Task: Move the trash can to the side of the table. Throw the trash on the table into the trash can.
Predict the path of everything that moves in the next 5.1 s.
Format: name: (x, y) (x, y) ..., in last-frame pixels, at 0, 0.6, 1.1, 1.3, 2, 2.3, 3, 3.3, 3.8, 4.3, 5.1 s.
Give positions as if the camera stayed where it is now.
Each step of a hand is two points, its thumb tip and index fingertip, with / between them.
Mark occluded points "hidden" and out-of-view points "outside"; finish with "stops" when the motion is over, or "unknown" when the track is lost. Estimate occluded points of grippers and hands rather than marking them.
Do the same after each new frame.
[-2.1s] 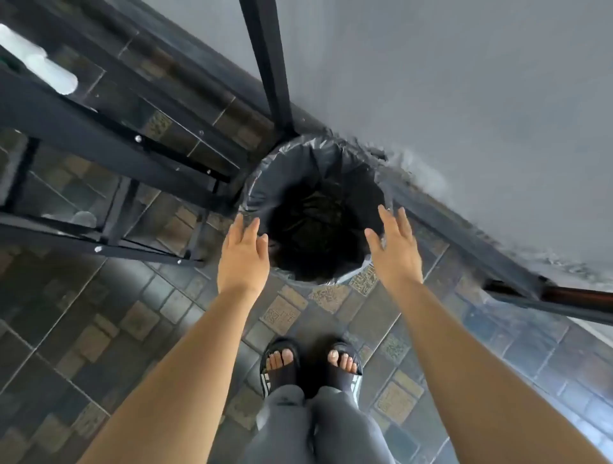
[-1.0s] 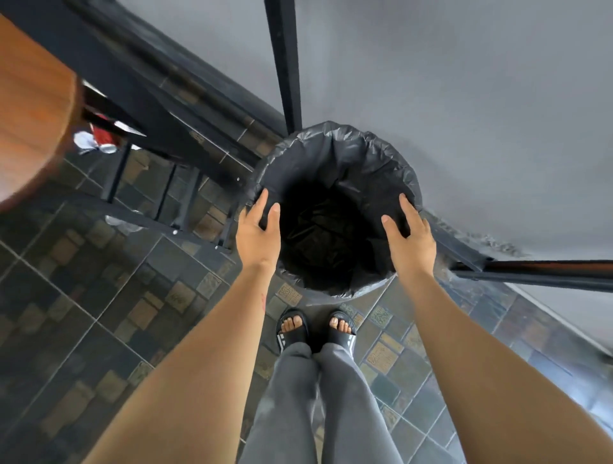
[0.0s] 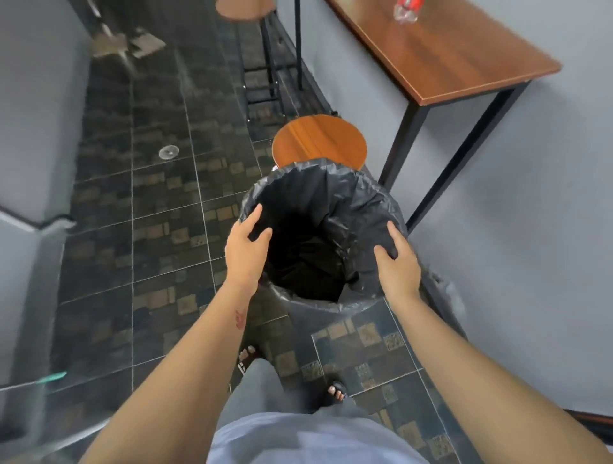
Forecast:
trash can with black liner: (324, 236) (168, 159) (204, 81) (229, 63) (273, 37) (281, 36) (282, 35) (280, 34) (275, 36) (281, 41) (288, 41)
white paper cup with paper tag: hidden outside outside outside outside outside outside outside (289, 47) (285, 50) (285, 50)
plastic bottle with red label: (408, 9) (408, 9) (408, 9) (408, 9) (408, 9) (408, 9) (408, 9) (408, 9) (408, 9) (408, 9) outside
left hand: (267, 227)/(258, 203) (111, 156)/(100, 130) (161, 72)/(156, 48) (186, 51)/(187, 27) (246, 16)/outside (260, 13)/outside (264, 7)/outside (263, 4)/outside (259, 5)/outside (268, 6)/outside (275, 2)/outside
right hand: (381, 244)/(392, 217) (220, 157)/(227, 134) (246, 79)/(256, 60) (267, 63)/(278, 46) (294, 51)/(313, 43) (297, 33)/(322, 31) outside outside (279, 50)/(297, 33) outside outside

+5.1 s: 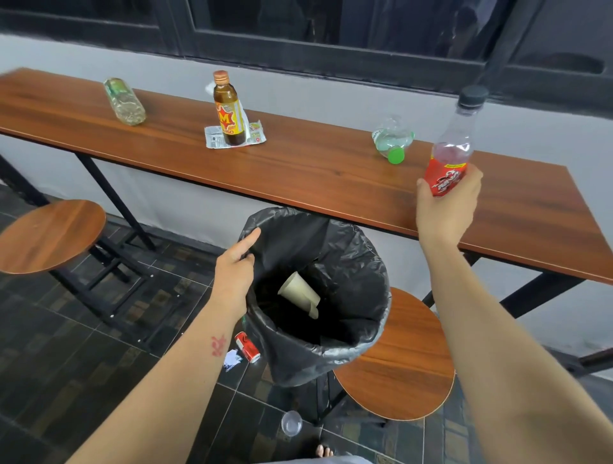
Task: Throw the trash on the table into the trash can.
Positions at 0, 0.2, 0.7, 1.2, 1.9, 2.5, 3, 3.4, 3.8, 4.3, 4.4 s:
trash can with black liner: (316, 290) (314, 291) (308, 297) (301, 296) (303, 292) (310, 278) (276, 288) (214, 301) (174, 319) (156, 305) (160, 296)
plastic bottle with red label: (453, 153) (390, 178) (300, 313) (309, 317) (289, 316) (289, 316) (289, 316) (289, 316) (289, 316) hidden hidden
crushed clear bottle with green cap: (393, 139) (393, 139) (393, 139) (393, 139) (393, 139) (392, 137) (322, 173) (249, 276) (237, 306) (244, 314) (237, 297)
left hand: (250, 257)/(261, 230) (250, 259)/(260, 231) (242, 266)/(248, 233) (233, 267)/(239, 233) (240, 265)/(249, 235) (245, 258)/(251, 228) (212, 269)/(216, 237) (147, 283)/(147, 248) (109, 293)/(111, 260) (91, 278)/(92, 247) (95, 271)/(95, 241)
right hand: (421, 178)/(461, 166) (366, 212)/(404, 187) (318, 328)/(311, 300) (304, 329)/(298, 294) (380, 169)/(401, 139) (392, 156)/(392, 129) (331, 217)/(328, 183) (232, 318)/(217, 291) (199, 336)/(180, 310) (181, 328)/(174, 305) (174, 307)/(178, 285)

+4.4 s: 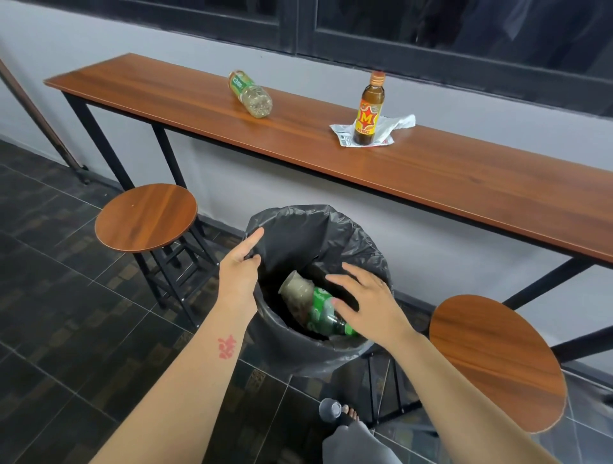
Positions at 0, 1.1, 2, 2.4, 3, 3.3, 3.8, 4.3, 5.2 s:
trash can with black liner: (318, 285) (332, 228) (320, 224) (301, 233) (297, 227) (296, 225) (273, 218) (237, 203) (248, 215)
brown glass bottle with wrapper and tissue: (369, 112) (361, 122) (320, 160) (285, 221) (280, 267) (249, 296) stops
green tea bottle with yellow cap: (251, 94) (251, 94) (251, 94) (251, 94) (251, 94) (251, 94) (251, 94) (245, 89) (234, 123)
left hand: (259, 255)/(262, 227) (277, 209)/(282, 184) (261, 208)/(263, 183) (239, 213)/(235, 186) (237, 211)/(236, 185) (238, 211)/(236, 185) (214, 212)/(212, 185) (181, 192)/(182, 169) (187, 208)/(184, 183)
right hand: (333, 297)/(327, 276) (351, 125)/(368, 124) (321, 162)/(329, 143) (285, 221)/(292, 204) (292, 257)/(291, 229) (286, 237)/(282, 209) (262, 133)/(268, 110) (240, 109)/(252, 81) (256, 145)/(253, 116)

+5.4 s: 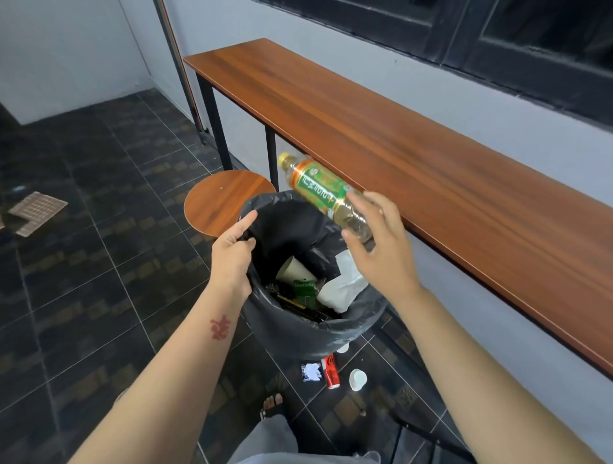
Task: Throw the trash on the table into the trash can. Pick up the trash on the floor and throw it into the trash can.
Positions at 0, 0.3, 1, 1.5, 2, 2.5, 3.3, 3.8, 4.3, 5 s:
trash can with black liner: (314, 273) (320, 296) (340, 325) (326, 320) (300, 325) (284, 351) (238, 355) (235, 346) stops
green tea bottle with yellow cap: (326, 194) (332, 274) (342, 320) (247, 342) stops
left hand: (252, 244)/(257, 214) (255, 278)/(257, 244) (273, 293)/(280, 259) (259, 293)/(264, 260) (239, 323)/(232, 288) (235, 366)/(222, 338) (207, 368)/(194, 354) (207, 352)/(194, 343) (226, 353)/(215, 344) (309, 340)/(300, 326)
right hand: (348, 233)/(354, 195) (356, 306)/(356, 270) (353, 341)/(355, 304) (374, 312)/(393, 286) (347, 310)/(362, 283) (320, 328)/(325, 304) (262, 339)/(264, 323) (258, 331)/(259, 316) (264, 338)/(266, 322) (323, 332)/(330, 318)

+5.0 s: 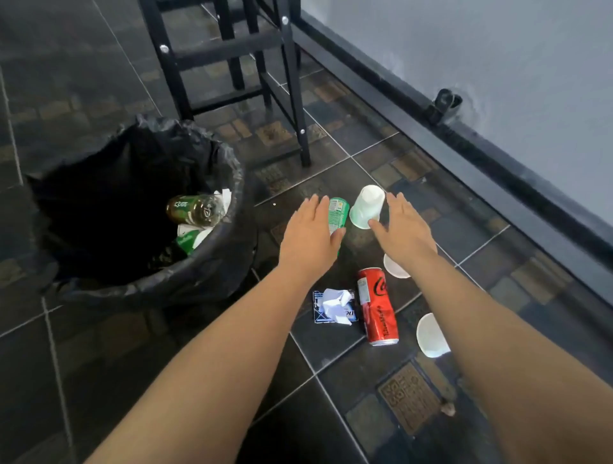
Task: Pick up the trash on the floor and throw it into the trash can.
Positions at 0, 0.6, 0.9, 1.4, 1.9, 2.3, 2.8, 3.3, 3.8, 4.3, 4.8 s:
green soda can: (336, 216) (330, 220) (322, 213) (296, 151) (145, 180) (149, 203) (155, 228) stops
white paper cup: (367, 206) (362, 210) (367, 208) (347, 152) (198, 172) (195, 198) (197, 192) stops
crumpled paper with blue wrapper: (334, 306) (334, 306) (334, 306) (334, 306) (334, 306) (334, 306) (334, 306) (334, 306) (348, 305) (340, 285) (310, 223)
red cola can: (377, 306) (377, 306) (377, 306) (377, 306) (377, 306) (377, 306) (377, 306) (377, 306) (376, 293) (376, 291) (366, 247)
left hand: (340, 226)/(323, 193) (337, 244)/(324, 213) (330, 238)/(315, 206) (305, 196)/(273, 152) (140, 232)/(114, 186) (135, 211)/(122, 191) (273, 255)/(259, 221) (343, 319)/(330, 278) (337, 313)/(338, 280) (328, 301)/(322, 270) (312, 244)/(297, 219)
right hand: (373, 219)/(391, 194) (365, 210)/(369, 188) (370, 211)/(375, 186) (350, 159)/(369, 119) (205, 178)/(206, 128) (198, 206)/(192, 160) (308, 216)/(316, 177) (362, 300)/(375, 264) (366, 311)/(371, 268) (365, 307)/(373, 265) (351, 264)/(367, 221)

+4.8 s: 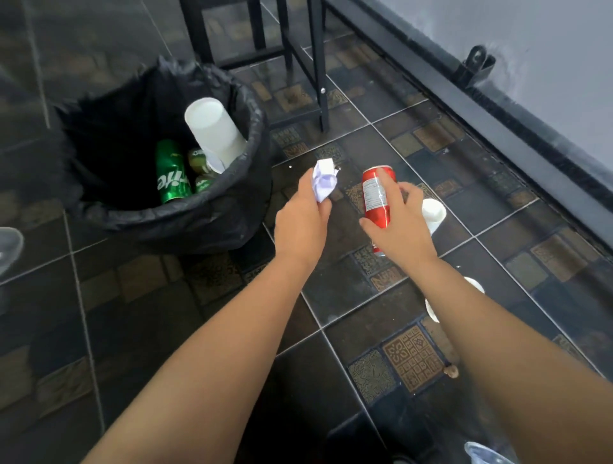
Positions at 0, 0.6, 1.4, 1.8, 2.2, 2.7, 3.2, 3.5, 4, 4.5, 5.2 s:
trash can with black liner: (161, 158) (161, 158) (161, 158) (178, 162) (270, 159) (332, 138) (328, 134) stops
crumpled paper with blue wrapper: (325, 179) (119, 94) (291, 136) stops
red cola can: (380, 204) (183, 27) (335, 149) stops
white paper cup: (431, 215) (431, 215) (431, 215) (431, 215) (431, 215) (431, 215) (431, 215) (431, 215) (433, 218) (430, 221) (426, 109)
white paper cup: (454, 297) (454, 297) (454, 297) (454, 297) (454, 297) (454, 297) (454, 297) (454, 297) (456, 298) (468, 277) (504, 151)
left hand: (326, 192)/(312, 167) (94, 111)/(68, 75) (86, 149)/(70, 142) (78, 163)/(69, 146) (175, 156)/(176, 136) (257, 113)/(257, 102) (309, 141)/(298, 115) (413, 207)/(413, 167) (430, 233)/(441, 197) (429, 230)/(434, 204) (430, 136)/(418, 68)
right hand: (363, 218)/(384, 175) (160, 71)/outside (225, 113)/(243, 83) (252, 131)/(257, 93) (354, 135)/(365, 89) (413, 113)/(434, 88) (410, 132)/(434, 105) (449, 196)/(472, 168) (448, 297)/(462, 254) (463, 281)/(481, 259) (494, 158)/(567, 99)

